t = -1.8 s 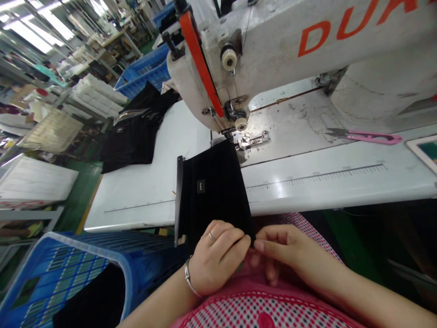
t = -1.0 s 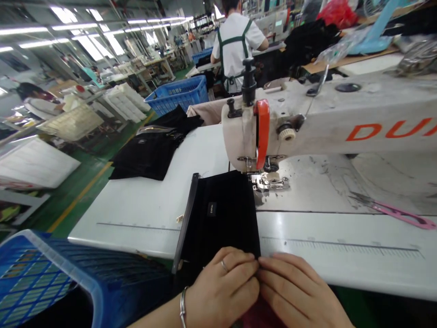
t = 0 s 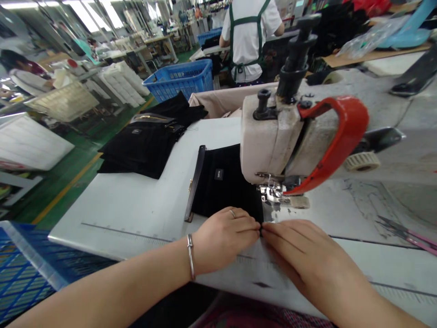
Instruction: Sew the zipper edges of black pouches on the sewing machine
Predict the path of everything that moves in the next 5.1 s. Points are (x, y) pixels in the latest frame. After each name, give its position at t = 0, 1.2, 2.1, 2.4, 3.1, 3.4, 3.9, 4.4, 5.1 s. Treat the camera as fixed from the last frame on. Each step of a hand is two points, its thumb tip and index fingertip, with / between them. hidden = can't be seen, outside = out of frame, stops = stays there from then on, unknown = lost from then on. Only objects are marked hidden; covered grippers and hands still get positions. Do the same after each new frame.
black zippered pouch: (225, 184) (225, 155) (210, 239) (213, 237) (215, 238) (215, 222) (215, 193) (215, 180) (216, 180)
left hand: (256, 241)/(261, 240) (247, 190)/(256, 189) (255, 223)/(263, 204) (256, 243)/(265, 224) (268, 301)/(273, 268) (266, 278)/(268, 251) (258, 231)/(263, 215) (252, 211)/(257, 202) (255, 207)/(259, 209)
right hand: (276, 250)/(261, 237) (279, 209)/(272, 203) (282, 204)/(280, 199) (278, 234)/(267, 233) (280, 250)/(266, 250) (277, 239)/(259, 234) (279, 224)/(260, 211) (283, 212)/(272, 202) (273, 217)/(265, 212)

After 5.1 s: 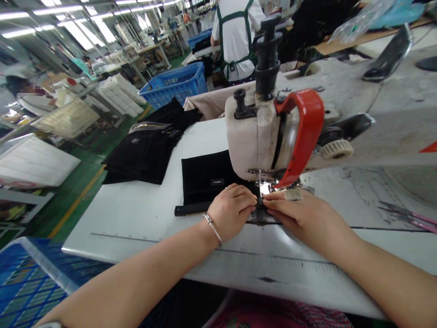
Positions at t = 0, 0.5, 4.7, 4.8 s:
black zippered pouch: (138, 149) (138, 149) (12, 143) (144, 216)
left hand: (255, 204)/(259, 205) (255, 193)/(257, 194) (142, 168)/(153, 164) (192, 213)/(196, 192)
right hand: (274, 212)/(265, 208) (273, 204)/(264, 197) unknown

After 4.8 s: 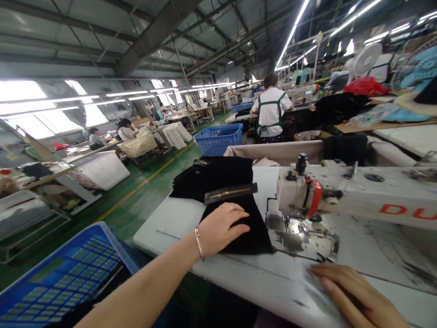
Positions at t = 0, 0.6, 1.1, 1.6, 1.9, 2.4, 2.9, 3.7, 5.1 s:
black zippered pouch: (236, 214) (243, 246) (257, 293) (261, 299) (263, 299) (261, 302) (244, 257) (257, 241) (260, 235)
left hand: (245, 226)/(246, 214) (262, 233)/(261, 230) (253, 265)/(251, 250) (256, 276)/(252, 261) (261, 276)/(257, 263) (253, 254)/(253, 250) (270, 225)/(270, 224) (283, 232)/(292, 229) (273, 261)/(286, 250)
right hand: (320, 292)/(307, 269) (290, 277)/(287, 261) (290, 282)/(284, 277) (297, 291)/(298, 291) (279, 278)/(274, 270) (275, 277)/(270, 275) (281, 262)/(268, 252) (296, 256)/(284, 246) (305, 248)/(311, 250)

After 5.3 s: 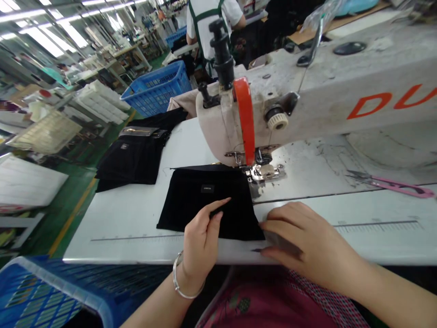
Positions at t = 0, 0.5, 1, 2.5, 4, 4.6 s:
black zippered pouch: (210, 202) (210, 202) (211, 202) (208, 194) (200, 153) (193, 206)
left hand: (219, 214)/(227, 200) (218, 215)/(228, 202) (241, 233)/(254, 220) (249, 237)/(257, 236) (237, 173)/(243, 176) (234, 185)/(244, 180)
right hand: (266, 244)/(264, 227) (266, 244)/(257, 248) (269, 247)/(256, 246) (273, 244)/(254, 237) (256, 192)/(251, 186) (273, 186)/(267, 184)

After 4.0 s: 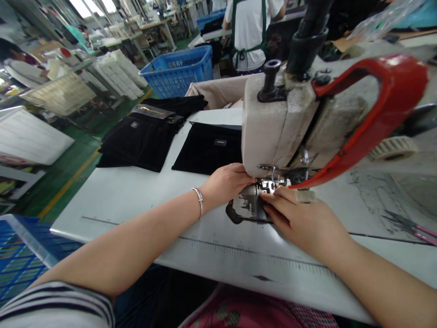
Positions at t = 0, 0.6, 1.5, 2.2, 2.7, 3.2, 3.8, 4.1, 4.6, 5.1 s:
black zippered pouch: (215, 150) (197, 207) (226, 254) (222, 231) (222, 243) (224, 239) (225, 245) (230, 246) (229, 248) (226, 247)
left hand: (252, 182)/(257, 185) (246, 194)/(257, 191) (254, 210)/(263, 191) (173, 267)/(179, 268) (222, 319)/(243, 307) (175, 284)/(164, 251) outside outside outside outside
right hand: (269, 207)/(264, 199) (292, 207)/(284, 202) (273, 214)/(261, 205) (261, 260)/(260, 229) (257, 318)/outside (250, 322)/outside outside outside outside outside

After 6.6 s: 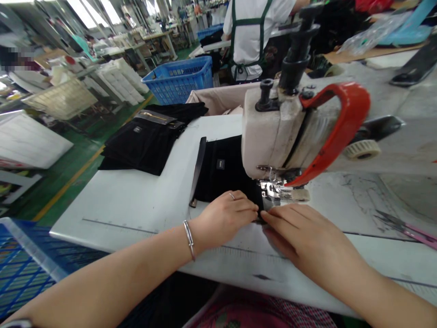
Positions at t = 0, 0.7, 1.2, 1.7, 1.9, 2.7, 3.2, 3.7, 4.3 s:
black zippered pouch: (225, 173) (224, 151) (224, 150) (219, 247) (219, 247) (218, 225) (218, 213) (220, 183) (221, 166)
left hand: (251, 218)/(260, 219) (249, 184)/(256, 191) (248, 183)/(253, 188) (249, 222)/(261, 212) (248, 227)/(262, 213) (266, 296)/(270, 255) (262, 267)/(267, 243) (254, 219)/(262, 209) (248, 201)/(253, 197)
right hand: (271, 231)/(262, 218) (270, 208)/(263, 200) (279, 203)/(275, 198) (285, 198)/(282, 192) (278, 218)/(267, 212) (296, 266)/(308, 289) (279, 233)/(262, 229) (280, 217)/(260, 206) (283, 200)/(282, 200)

